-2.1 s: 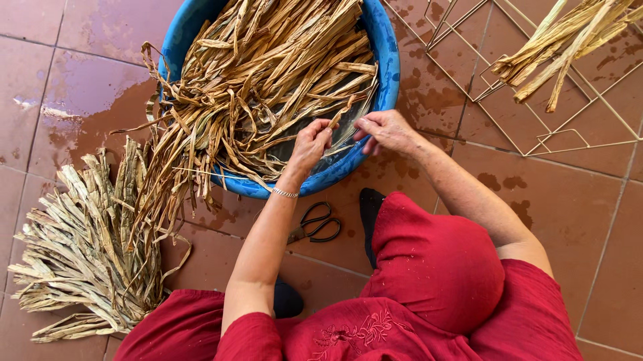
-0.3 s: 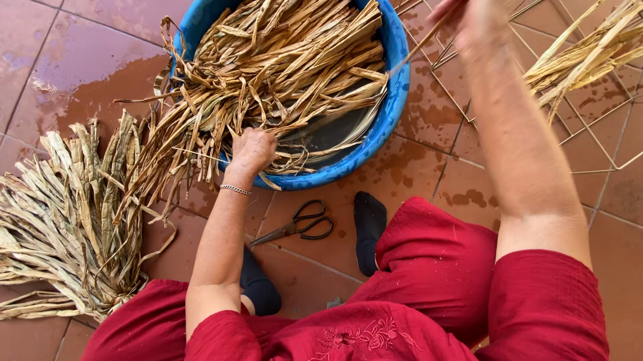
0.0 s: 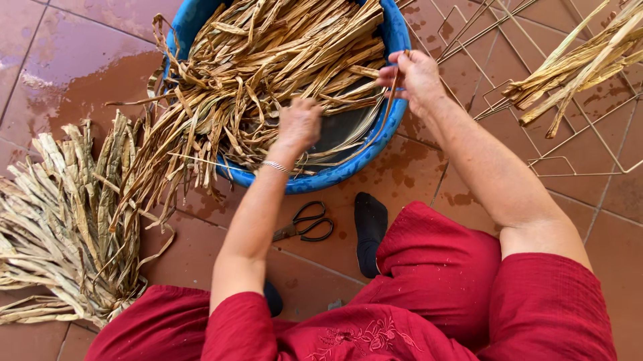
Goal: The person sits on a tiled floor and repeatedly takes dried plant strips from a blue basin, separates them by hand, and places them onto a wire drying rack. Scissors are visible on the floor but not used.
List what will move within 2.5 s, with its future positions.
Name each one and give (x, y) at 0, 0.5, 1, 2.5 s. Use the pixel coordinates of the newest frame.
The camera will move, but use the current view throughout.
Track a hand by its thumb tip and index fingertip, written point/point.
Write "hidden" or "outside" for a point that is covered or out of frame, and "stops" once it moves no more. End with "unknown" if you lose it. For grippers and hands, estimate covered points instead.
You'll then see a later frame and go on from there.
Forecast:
bunch of wet tan plant strips: (388, 108) (392, 124) (364, 80) (395, 77)
left hand: (315, 119)/(319, 112) (335, 98)/(332, 99) (346, 111)/(345, 98) (285, 152)/(284, 153)
right hand: (403, 54)/(392, 58) (400, 66)/(397, 71) (376, 45)/(368, 49) unknown

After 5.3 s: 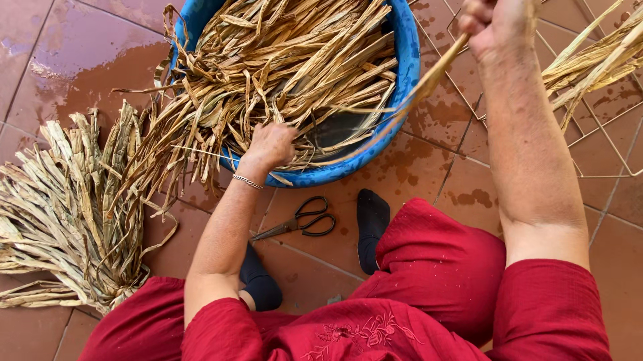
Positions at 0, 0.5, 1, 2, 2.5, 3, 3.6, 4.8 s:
bunch of wet tan plant strips: (417, 92) (428, 117) (392, 101) (402, 59) (424, 65) (432, 85) (441, 110) (407, 56)
left hand: (286, 141)/(290, 140) (336, 110)/(335, 107) (349, 103)/(345, 108) (373, 88)/(372, 92) (344, 124)/(343, 128) (301, 147)/(306, 142) (360, 109)/(355, 104) (382, 74)/(384, 81)

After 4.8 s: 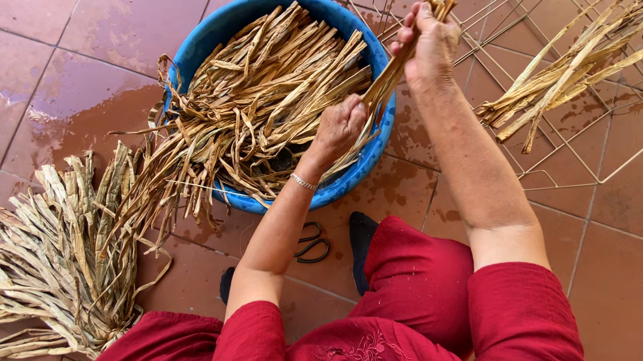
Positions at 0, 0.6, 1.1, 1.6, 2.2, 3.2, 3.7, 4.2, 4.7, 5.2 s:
bunch of wet tan plant strips: (382, 86) (409, 81) (412, 106) (408, 122) (374, 107) (381, 79) (407, 74) (407, 98) (426, 111) (384, 129)
left hand: (361, 104)/(363, 110) (313, 149)/(316, 155) (286, 171)/(288, 169) (349, 134)/(347, 131) (360, 81)/(366, 86) (365, 95)/(361, 101) (340, 139)/(341, 143) (292, 173)/(291, 177) (322, 123)/(324, 122) (334, 102)/(339, 104)

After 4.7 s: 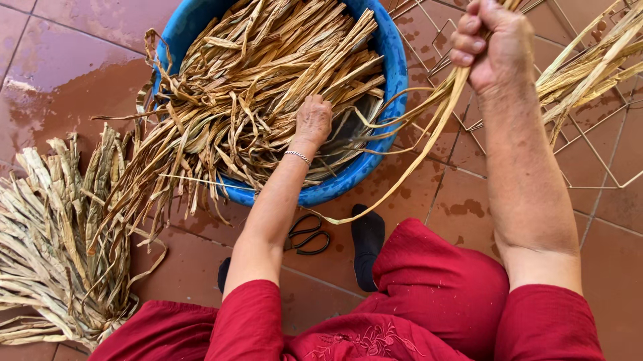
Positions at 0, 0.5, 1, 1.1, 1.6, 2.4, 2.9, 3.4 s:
bunch of wet tan plant strips: (442, 102) (395, 120) (378, 111) (377, 111) (400, 69) (422, 96) (419, 116) (410, 111)
left hand: (326, 108)/(327, 108) (341, 87)/(347, 90) (371, 67)/(373, 71) (372, 72)/(377, 69) (350, 114)/(351, 121) (286, 172)/(287, 170) (360, 103)/(357, 93) (385, 74)/(378, 79)
right hand: outside/(475, 10) (383, 60)/(382, 57) (382, 51)/(372, 52) (388, 39)/(380, 43) outside (481, 2)/(471, 14) (426, 42)/(431, 42) (408, 41)/(402, 46)

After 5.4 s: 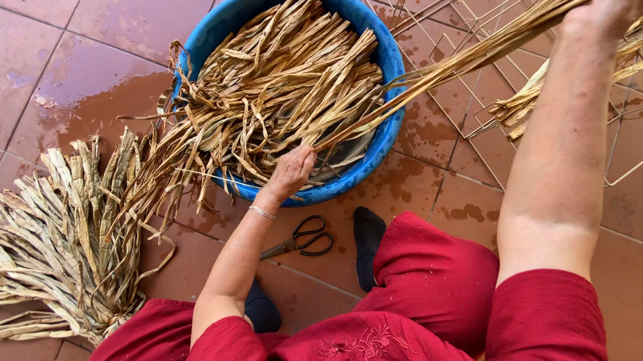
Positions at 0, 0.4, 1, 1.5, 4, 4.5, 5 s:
bunch of wet tan plant strips: (442, 72) (455, 97) (435, 115) (405, 125) (394, 54) (389, 54) (366, 90)
left hand: (314, 154)/(314, 154) (314, 165)/(320, 158) (349, 111)/(351, 109) (376, 106)/(378, 104) (398, 122)/(382, 48) (329, 115)/(329, 112) (312, 138)/(313, 137)

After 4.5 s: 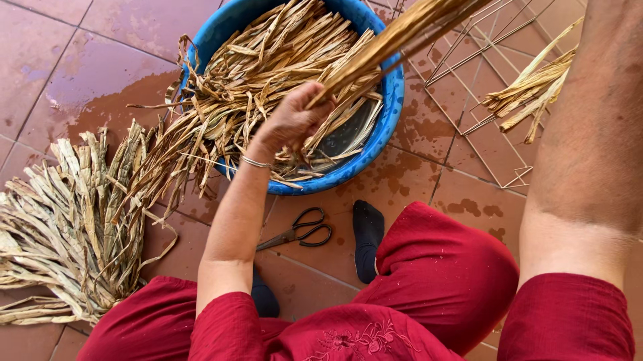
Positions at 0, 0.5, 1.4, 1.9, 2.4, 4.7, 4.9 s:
bunch of wet tan plant strips: (387, 48) (365, 85) (364, 80) (387, 78) (371, 84) hidden outside
left hand: (329, 106)/(329, 103) (313, 132)/(314, 131) (361, 105)/(345, 63) (350, 127)/(350, 121) (311, 140)/(307, 142) (277, 174)/(278, 168) (276, 172)/(277, 170)

